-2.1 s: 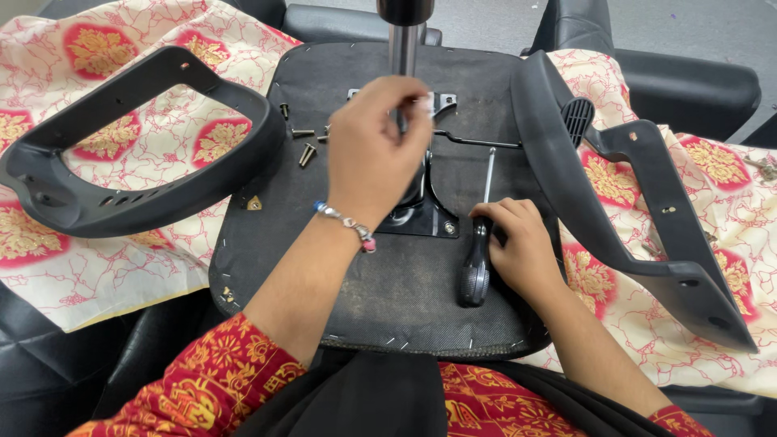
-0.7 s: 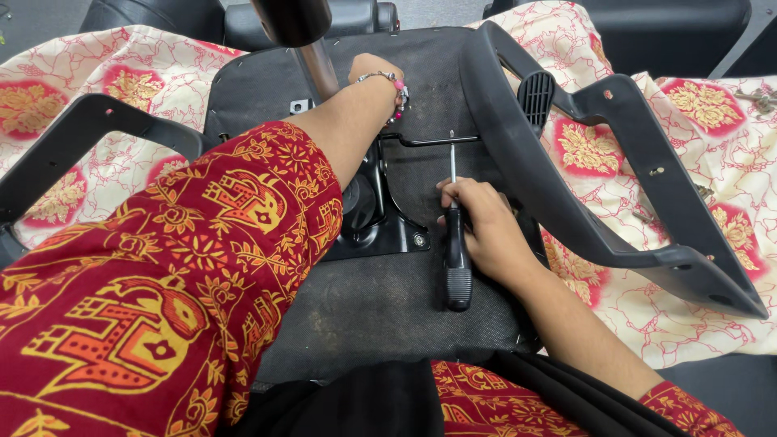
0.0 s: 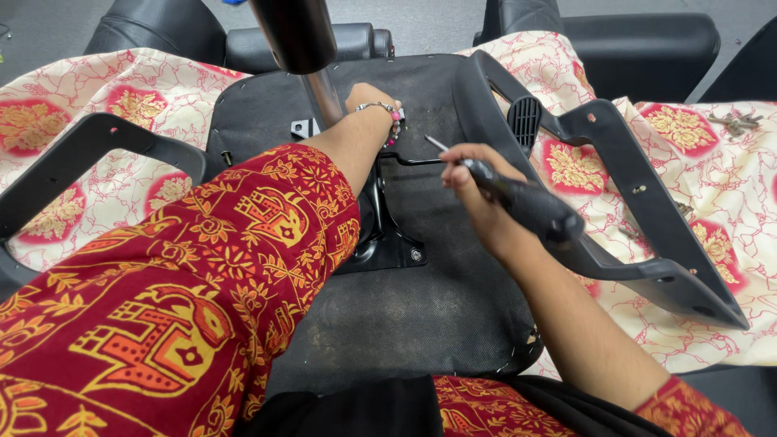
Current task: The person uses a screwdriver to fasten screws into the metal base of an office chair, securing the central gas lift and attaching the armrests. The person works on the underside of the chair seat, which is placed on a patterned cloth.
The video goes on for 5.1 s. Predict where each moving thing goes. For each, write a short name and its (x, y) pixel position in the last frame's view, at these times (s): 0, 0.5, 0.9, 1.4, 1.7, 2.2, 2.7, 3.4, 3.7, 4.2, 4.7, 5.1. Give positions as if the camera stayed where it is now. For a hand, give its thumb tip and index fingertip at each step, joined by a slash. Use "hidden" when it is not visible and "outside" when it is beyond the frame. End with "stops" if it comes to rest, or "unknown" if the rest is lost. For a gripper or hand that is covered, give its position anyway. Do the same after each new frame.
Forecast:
black-handled screwdriver: (500, 188) (444, 62) (447, 33) (438, 43) (441, 43) (433, 43) (415, 36) (417, 32) (404, 34) (400, 33) (408, 35) (399, 34)
left hand: (397, 102)/(387, 108) (399, 106)/(391, 102) (403, 100)/(390, 98) (397, 96)/(395, 99) (400, 99)/(397, 99) (396, 95)/(401, 99) (403, 88)/(407, 97) (411, 75)/(405, 88) (409, 75)/(402, 87) (406, 71)/(403, 86) (406, 72)/(404, 83) (405, 68)/(408, 81)
right hand: (453, 167)/(447, 158) (402, 76)/(414, 83) (416, 69)/(417, 62) (423, 57)/(428, 51) (422, 54)/(430, 47) (418, 61)/(420, 46) (399, 58)/(408, 54) (407, 65)/(404, 54) (396, 67)/(406, 64) (391, 66)/(396, 65) (393, 67)/(415, 69) (395, 67)/(396, 64)

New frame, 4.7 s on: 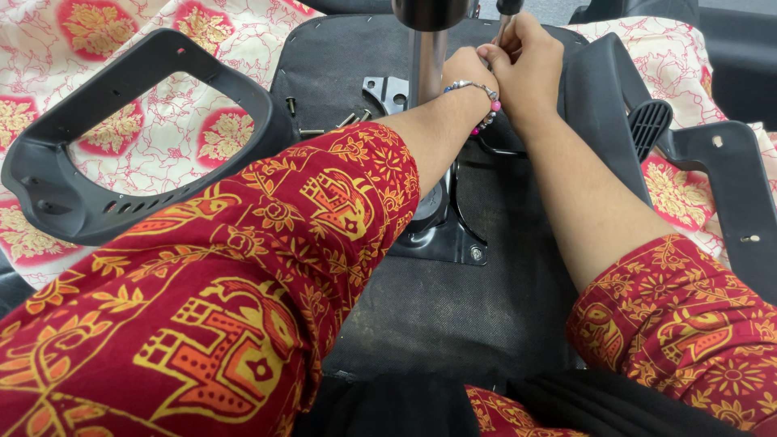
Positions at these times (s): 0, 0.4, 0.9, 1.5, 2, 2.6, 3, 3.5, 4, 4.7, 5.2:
black-handled screwdriver: (506, 15) (496, 14) (506, 12) (509, 14) (504, 17) (505, 20) (481, 23) (494, 22) (501, 24) (513, 19) (501, 15)
left hand: (489, 55)/(483, 67) (488, 52)/(487, 66) (487, 62)/(480, 71) (496, 61)/(485, 75) (488, 49)/(506, 58) (485, 61)/(486, 71) (484, 62)/(482, 73) (495, 57)/(486, 69) stops
right hand: (483, 46)/(506, 50) (485, 47)/(488, 43) (484, 52)/(506, 51) (493, 48)/(498, 50) (490, 53)/(492, 49) (482, 56)/(502, 47) (486, 58)/(490, 51) (490, 53)/(490, 27) (483, 57)/(503, 54) (483, 55)/(502, 48) (490, 53)/(498, 47)

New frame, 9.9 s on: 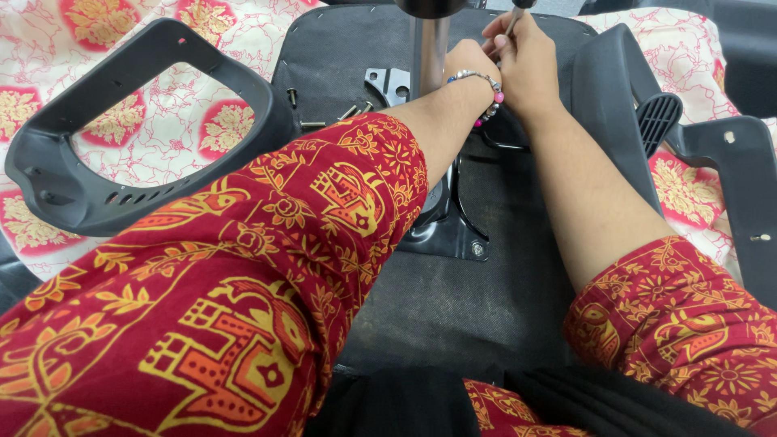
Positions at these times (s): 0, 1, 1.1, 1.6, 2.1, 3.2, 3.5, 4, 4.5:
black-handled screwdriver: (518, 11) (516, 8) (523, 7) (503, 11) (495, 6) (513, 7) (511, 8) (500, 7) (511, 5)
right hand: (499, 34)/(492, 29) (490, 43)/(506, 14) (497, 39)/(503, 18) (483, 36)/(492, 41) (483, 42)/(504, 38) (498, 36)/(493, 33) (487, 35)/(501, 34) (484, 40)/(503, 39) (497, 34)/(490, 30)

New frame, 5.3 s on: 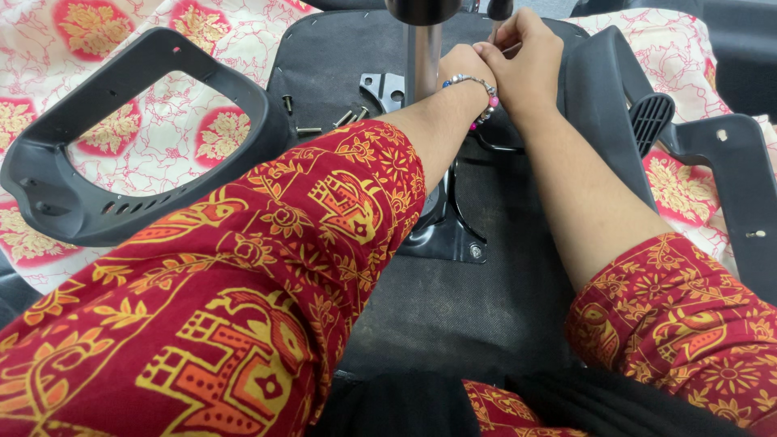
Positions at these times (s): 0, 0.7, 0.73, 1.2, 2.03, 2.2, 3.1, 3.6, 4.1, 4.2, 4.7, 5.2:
right hand: (481, 44)/(502, 45) (479, 43)/(502, 45) (480, 42)/(501, 40) (491, 35)/(493, 31) (480, 41)/(502, 42) (485, 39)/(490, 30) (489, 33)/(487, 25) (483, 37)/(500, 30) (486, 35)/(483, 22) (489, 35)/(489, 30) (488, 39)/(489, 28) (489, 40)/(506, 40)

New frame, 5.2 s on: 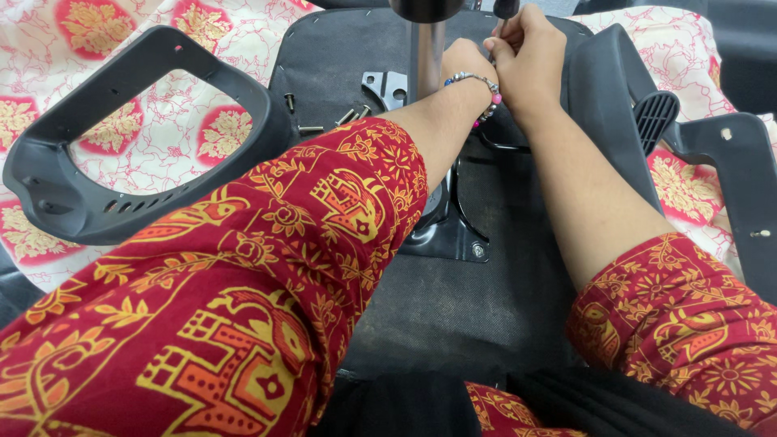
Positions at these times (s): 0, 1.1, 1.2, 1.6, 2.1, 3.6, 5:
black-handled screwdriver: (505, 11) (499, 14) (494, 15) (473, 22) (503, 16) (513, 15) (556, 14)
left hand: (490, 55)/(481, 63) (485, 54)/(477, 65) (487, 50)/(476, 60) (496, 43)/(481, 62) (490, 49)/(478, 57) (489, 47)/(475, 56) (490, 72)/(484, 67)
right hand: (490, 39)/(507, 39) (485, 40)/(499, 26) (488, 34)/(501, 16) (477, 25)/(478, 28) (486, 10)/(493, 16) (494, 11)/(508, 6) (537, 15)/(559, 7)

